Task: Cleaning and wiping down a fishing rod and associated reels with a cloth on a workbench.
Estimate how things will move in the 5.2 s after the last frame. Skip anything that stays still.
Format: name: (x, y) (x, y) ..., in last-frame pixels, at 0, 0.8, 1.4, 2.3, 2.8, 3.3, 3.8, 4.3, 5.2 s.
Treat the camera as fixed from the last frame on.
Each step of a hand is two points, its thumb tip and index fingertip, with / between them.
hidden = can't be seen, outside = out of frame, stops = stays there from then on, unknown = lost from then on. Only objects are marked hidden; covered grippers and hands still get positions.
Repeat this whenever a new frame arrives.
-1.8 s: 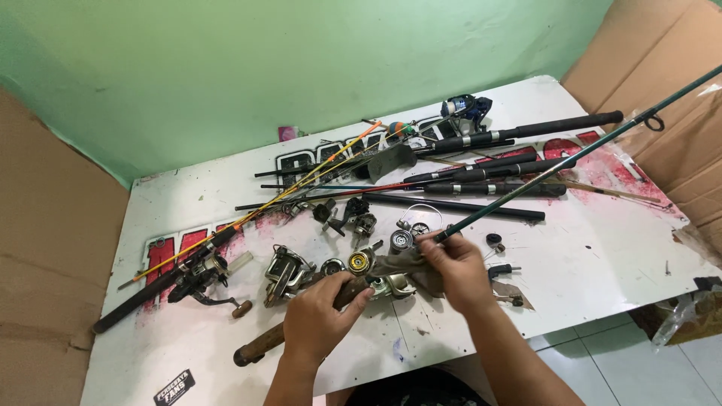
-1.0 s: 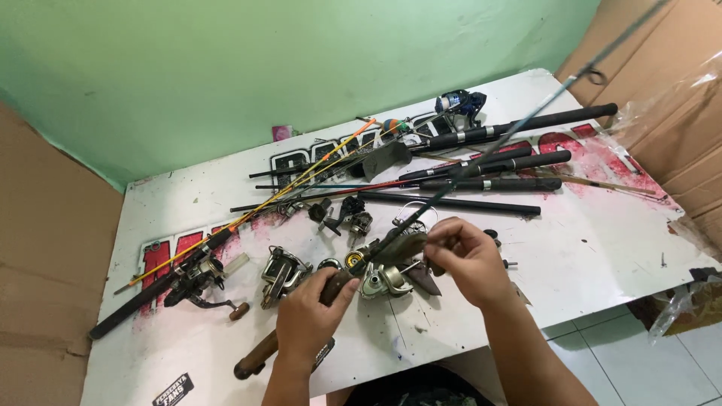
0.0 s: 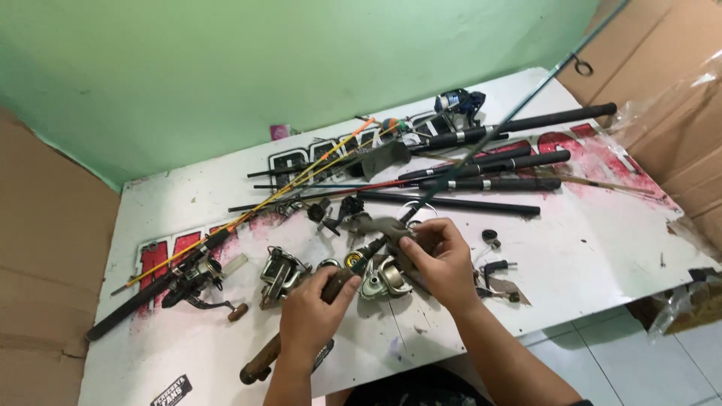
green fishing rod with cork handle: (431, 195) (453, 211) (453, 199) (448, 212) (445, 223) (454, 208) (452, 206) (457, 216) (455, 216)
olive-brown cloth: (393, 235) (393, 265) (424, 235) (425, 243) (491, 211) (391, 275) (423, 242) (397, 273) (433, 245)
left hand: (357, 281)/(339, 277) (366, 293)/(351, 287) (363, 292)/(346, 286) (354, 296)/(340, 278) (341, 304)/(329, 285) (366, 293)/(352, 282) (363, 297)/(353, 273) (371, 294)/(358, 273) (361, 292)/(344, 276)
right hand: (405, 245)/(414, 230) (391, 272)/(385, 251) (433, 229)/(428, 223) (431, 233)/(427, 227) (506, 191)/(509, 188) (386, 266)/(384, 263) (428, 232)/(425, 229) (399, 263)/(397, 260) (440, 232)/(432, 229)

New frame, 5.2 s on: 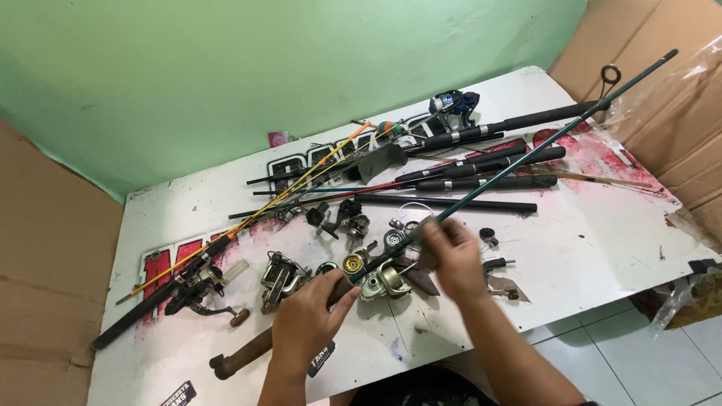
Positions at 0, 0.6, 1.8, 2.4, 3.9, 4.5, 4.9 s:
green fishing rod with cork handle: (447, 212) (400, 226) (322, 200) (325, 186) (355, 163) (363, 140) (373, 132)
olive-brown cloth: (426, 242) (418, 258) (421, 248) (373, 294) (430, 209) (444, 192) hidden
left hand: (356, 290)/(340, 276) (362, 303)/(349, 287) (295, 304)/(304, 288) (297, 261)/(307, 244) (369, 237)/(363, 223) (377, 226)/(367, 202) (375, 227)/(371, 204)
right hand: (433, 229)/(426, 226) (419, 247)/(419, 244) (444, 225)/(445, 228) (363, 310)/(356, 281) (430, 216)/(420, 203) (452, 188)/(444, 185) (446, 187)/(440, 185)

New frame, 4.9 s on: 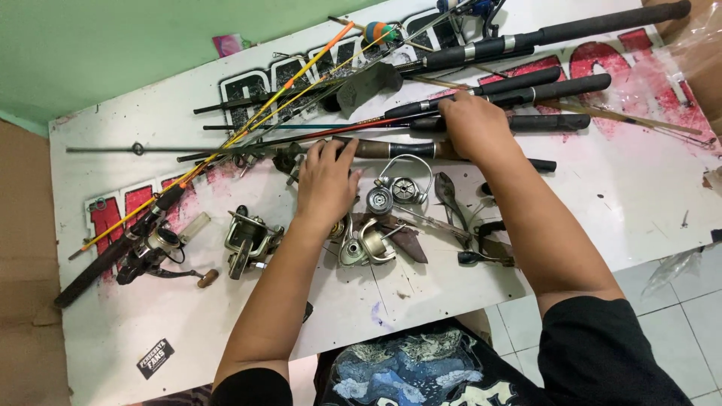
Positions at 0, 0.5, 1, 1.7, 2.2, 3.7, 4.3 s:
blue fishing rod with black handle: (414, 124) (415, 124) (422, 126) (440, 128) (447, 123) (486, 119) (531, 129)
red fishing rod with dark grey handle: (393, 120) (393, 120) (393, 120) (393, 120) (391, 108) (391, 96) (399, 97)
left hand: (358, 173)/(354, 141) (355, 168)/(357, 145) (349, 161)/(349, 151) (344, 168)/(346, 149) (331, 141)/(325, 131) (324, 122)/(322, 118) (329, 123)/(330, 113)
right hand: (457, 119)/(449, 115) (457, 117)/(448, 112) (457, 142)/(457, 126) (470, 143)/(461, 120) (478, 137)/(473, 117) (523, 116)/(512, 111) (576, 135)/(565, 116)

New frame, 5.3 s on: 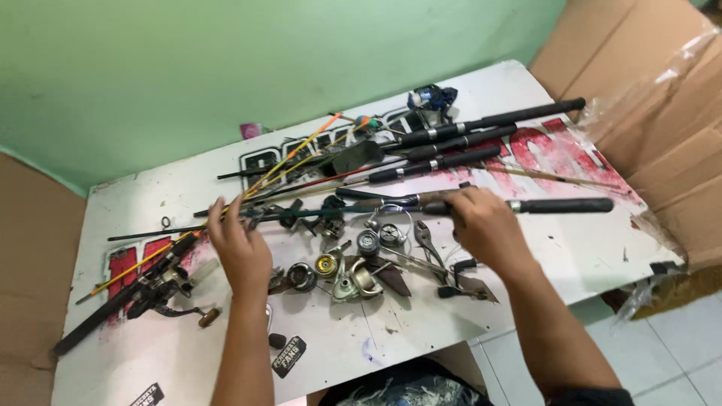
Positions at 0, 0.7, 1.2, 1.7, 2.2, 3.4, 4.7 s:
olive-brown cloth: (453, 210) (402, 244) (359, 268) (409, 238) (391, 246) (400, 249) (373, 254)
blue fishing rod with black handle: (423, 208) (366, 238) (319, 270) (282, 268) (285, 277) (289, 269) (293, 271)
left hand: (249, 226)/(242, 195) (311, 295)/(273, 280) (335, 271)/(338, 256) (304, 265)/(297, 252) (313, 268)/(295, 262) (314, 264)/(296, 259) (322, 264)/(301, 258)
right hand: (454, 211)/(446, 199) (395, 242)/(392, 229) (362, 277)/(344, 252) (398, 247)/(408, 218) (385, 238)/(380, 232) (399, 240)/(403, 223) (370, 251)/(366, 244)

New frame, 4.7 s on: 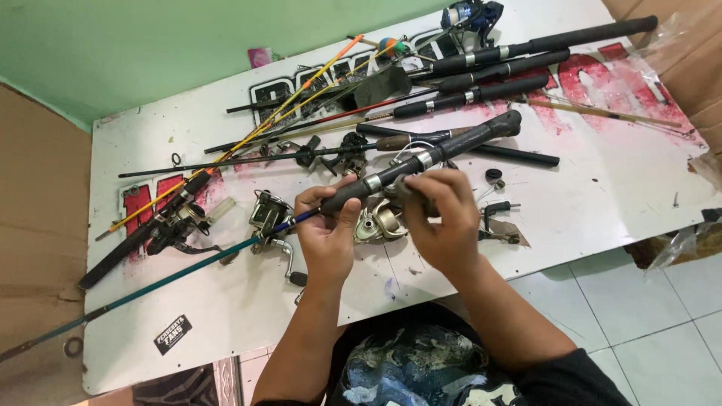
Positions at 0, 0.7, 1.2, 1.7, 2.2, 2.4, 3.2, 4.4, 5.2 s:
olive-brown cloth: (412, 192) (391, 213) (393, 216) (399, 223) (394, 222) (395, 221) (417, 183) (426, 189) (409, 216)
blue fishing rod with black handle: (322, 208) (336, 218) (338, 224) (342, 228) (341, 224) (341, 222) (431, 105) (409, 126) (432, 134)
left hand: (353, 202)/(330, 194) (368, 213)/(348, 206) (371, 225)/(359, 210) (373, 232)/(360, 216) (377, 227)/(362, 209) (377, 224)/(362, 208) (393, 220)/(386, 189) (371, 217)/(380, 221) (382, 217)/(392, 226)
right hand: (408, 188)/(405, 180) (391, 221)/(376, 194) (392, 227)/(383, 207) (394, 234)/(381, 212) (395, 227)/(382, 206) (394, 226)/(385, 200) (393, 187)/(392, 162) (444, 173)/(441, 129) (423, 186)/(400, 169)

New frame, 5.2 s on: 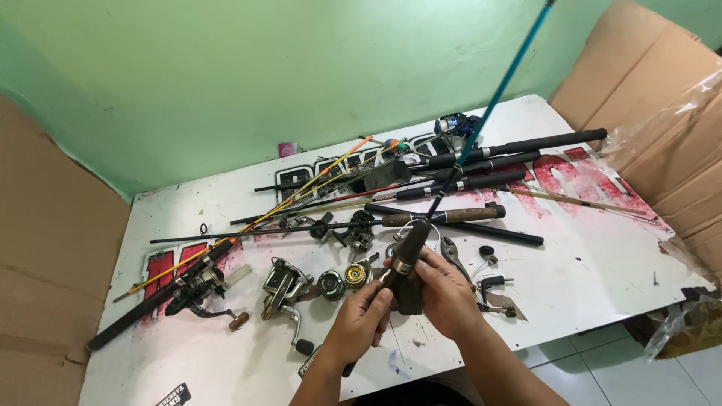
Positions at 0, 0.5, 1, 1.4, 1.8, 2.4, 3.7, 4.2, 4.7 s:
olive-brown cloth: (410, 291) (409, 286) (405, 294) (424, 280) (408, 276) (410, 268) (398, 279) stops
blue fishing rod with black handle: (426, 222) (427, 222) (425, 227) (423, 234) (420, 230) (425, 230) (418, 232) (415, 230) (409, 224)
left hand: (386, 291)/(395, 301) (386, 296)/(394, 301) (386, 298)/(385, 297) (374, 305)/(384, 298) (381, 306)/(382, 291) (387, 309)/(382, 288) (383, 319)/(373, 289) (382, 314)/(371, 285) (376, 310)/(367, 281)
right hand: (421, 264)/(401, 250) (419, 268)/(403, 251) (402, 280)/(397, 265) (419, 277)/(428, 255) (399, 283)/(398, 278) (410, 277)/(406, 274) (397, 295)/(394, 284) (396, 287)/(393, 284) (394, 287)/(393, 285)

